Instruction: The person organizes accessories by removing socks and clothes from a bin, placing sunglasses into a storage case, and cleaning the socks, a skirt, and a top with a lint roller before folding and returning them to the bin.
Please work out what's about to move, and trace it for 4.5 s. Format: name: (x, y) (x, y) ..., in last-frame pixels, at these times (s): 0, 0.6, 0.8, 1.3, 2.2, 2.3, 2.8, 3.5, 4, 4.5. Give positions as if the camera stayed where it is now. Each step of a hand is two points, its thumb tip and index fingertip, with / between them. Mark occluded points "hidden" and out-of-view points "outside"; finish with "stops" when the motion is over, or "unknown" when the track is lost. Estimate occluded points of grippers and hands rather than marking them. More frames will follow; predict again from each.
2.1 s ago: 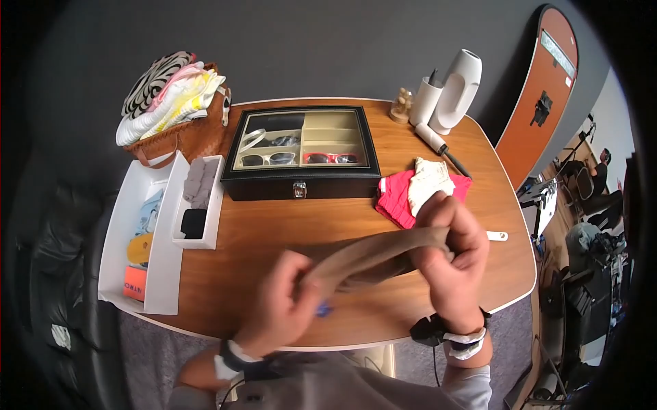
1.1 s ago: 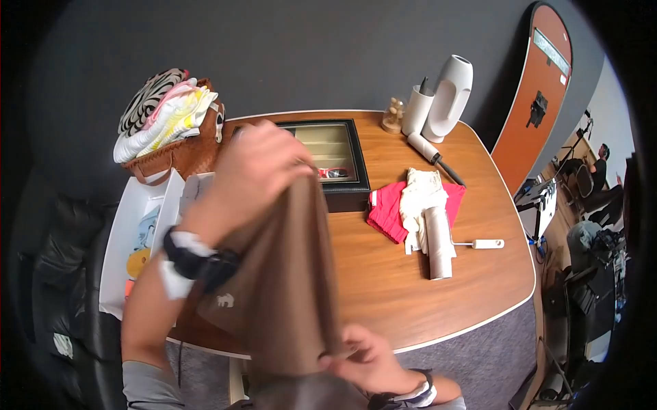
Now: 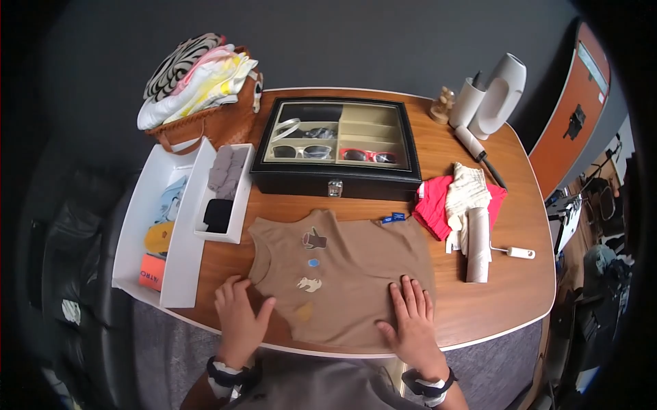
left hand: (273, 299)/(255, 282) (273, 291)/(264, 292) (274, 294)/(262, 295) (282, 323)/(248, 278) (300, 291)/(281, 245) (300, 289)/(282, 242) (301, 279)/(280, 235) (303, 303)/(287, 256) (296, 307)/(278, 266) (388, 335)/(399, 292)

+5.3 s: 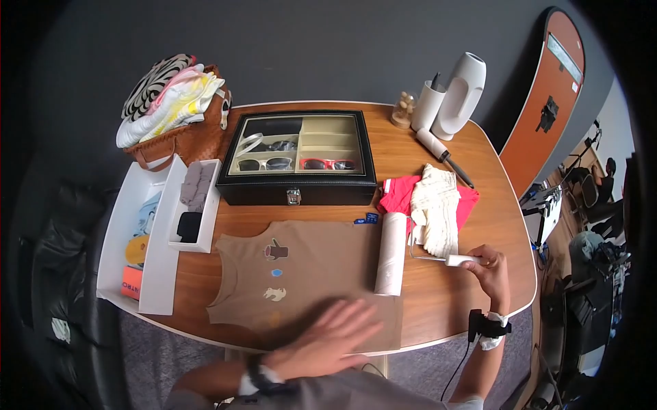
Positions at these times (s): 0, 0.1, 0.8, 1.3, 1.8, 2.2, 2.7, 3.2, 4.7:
large lint roller with white handle: (396, 255) (394, 257) (390, 258) (337, 261) (391, 260) (375, 259) (293, 248) (225, 238) (397, 258)
left hand: (361, 354)/(375, 320) (316, 332)/(320, 300) (222, 302)/(213, 279) (219, 303)/(212, 281) (219, 304)/(213, 281) (217, 302)/(212, 281) (215, 302)/(208, 279) (215, 303)/(192, 272) (214, 304)/(219, 283)
right hand: (461, 265)/(470, 260) (458, 267)/(468, 259) (483, 243)/(480, 239) (445, 243)/(445, 240) (495, 246)/(493, 247) (485, 250)/(480, 249) (399, 255)/(406, 243) (315, 254)/(319, 240) (503, 248)/(498, 242)

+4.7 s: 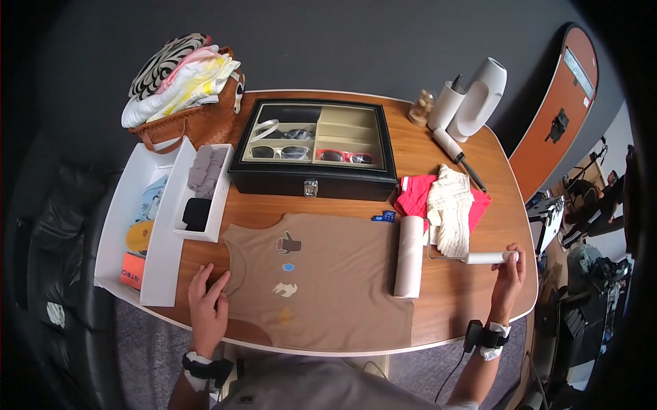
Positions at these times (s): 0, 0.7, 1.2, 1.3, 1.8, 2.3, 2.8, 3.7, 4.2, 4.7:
large lint roller with white handle: (414, 257) (339, 286) (228, 268) (236, 270) (381, 282) (426, 293) (396, 308) (215, 297) (311, 302) (407, 301)
left hand: (220, 297)/(227, 276) (193, 294)/(192, 275) (195, 294)/(182, 271) (207, 300)/(193, 270) (212, 305)/(210, 276) (205, 305)/(201, 280) (201, 299)/(199, 279) (167, 297)/(170, 275) (200, 296)/(194, 279) (203, 296)/(197, 280)
right hand: (514, 253)/(509, 247) (459, 284)/(456, 279) (337, 301)/(339, 286) (345, 297)/(348, 282) (488, 274)/(484, 268) (528, 295)/(522, 290) (508, 299)/(502, 293) (327, 315)/(326, 298) (434, 296)/(435, 285) (511, 294)/(504, 286)

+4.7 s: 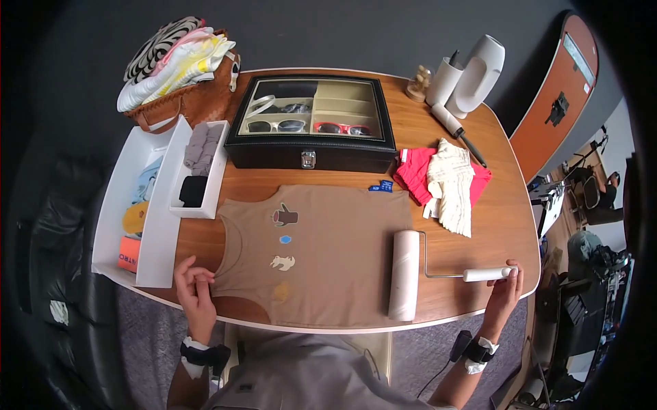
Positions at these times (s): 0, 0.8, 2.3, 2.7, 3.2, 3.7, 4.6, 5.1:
large lint roller with white handle: (410, 276) (230, 267) (376, 226) (270, 208) (272, 208) (423, 236) (453, 205) (453, 202)
left hand: (200, 274)/(194, 258) (184, 275)/(181, 261) (197, 276)/(190, 261) (196, 276)/(189, 261) (199, 276)/(191, 262) (200, 276)/(192, 260) (221, 288)/(205, 282) (219, 272)/(211, 256)
right hand: (516, 269)/(508, 262) (346, 268)/(349, 255) (492, 223)/(483, 223) (379, 223)/(383, 210) (385, 213)/(385, 203) (520, 249)/(514, 244) (504, 258)/(500, 258) (440, 229)/(438, 220)

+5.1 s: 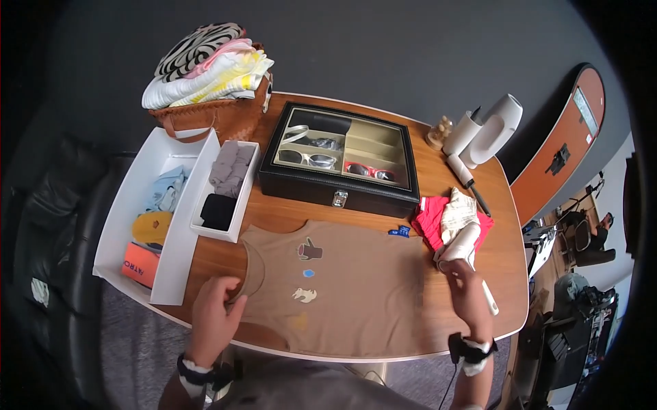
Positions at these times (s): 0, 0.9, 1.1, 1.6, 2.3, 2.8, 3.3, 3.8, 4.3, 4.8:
brown sleeveless top: (339, 289) (375, 214) (362, 221) (337, 288) (331, 286) stops
large lint roller with white handle: (460, 248) (460, 248) (460, 248) (460, 248) (460, 248) (459, 251) (433, 263) (410, 266) (357, 253) (295, 247)
left hand: (244, 299)/(237, 283) (237, 187)/(233, 176) (216, 224)/(212, 213) (280, 307)/(276, 276) (299, 296)/(287, 253) (247, 305)/(241, 283) (239, 302)/(232, 283) (237, 302)/(232, 284) (234, 303)/(229, 284) (232, 303)/(225, 283)
right hand: (451, 274)/(450, 267) (497, 212)/(500, 210) (508, 260)/(512, 257) (408, 328)/(413, 306) (469, 295)/(480, 277) (511, 292)/(511, 294) (516, 281)/(508, 284) (500, 262)/(493, 269) (464, 244)/(454, 250) (403, 228)/(396, 231)

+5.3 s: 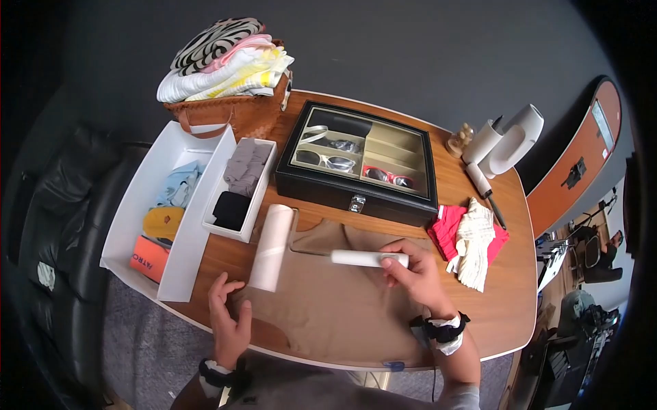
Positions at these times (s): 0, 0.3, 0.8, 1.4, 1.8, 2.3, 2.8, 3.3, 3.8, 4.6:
large lint roller with white handle: (276, 248) (352, 263) (440, 288) (385, 300) (275, 285) (271, 285) (399, 306) (434, 331) (383, 346) (365, 282)
left hand: (246, 304)/(226, 275) (250, 305)/(234, 278) (250, 306)/(239, 281) (232, 301)/(223, 281) (213, 305)/(207, 283) (217, 300)/(209, 278) (228, 299)/(219, 279) (231, 299)/(222, 279) stops
right hand: (384, 261)/(383, 255) (460, 265)/(455, 264) (524, 301)/(516, 304) (491, 296)/(484, 299) (387, 309)/(387, 298) (379, 319)/(379, 306) (502, 302)/(494, 299) (527, 321)/(516, 322) (500, 317)/(489, 317) (488, 293)/(474, 291)

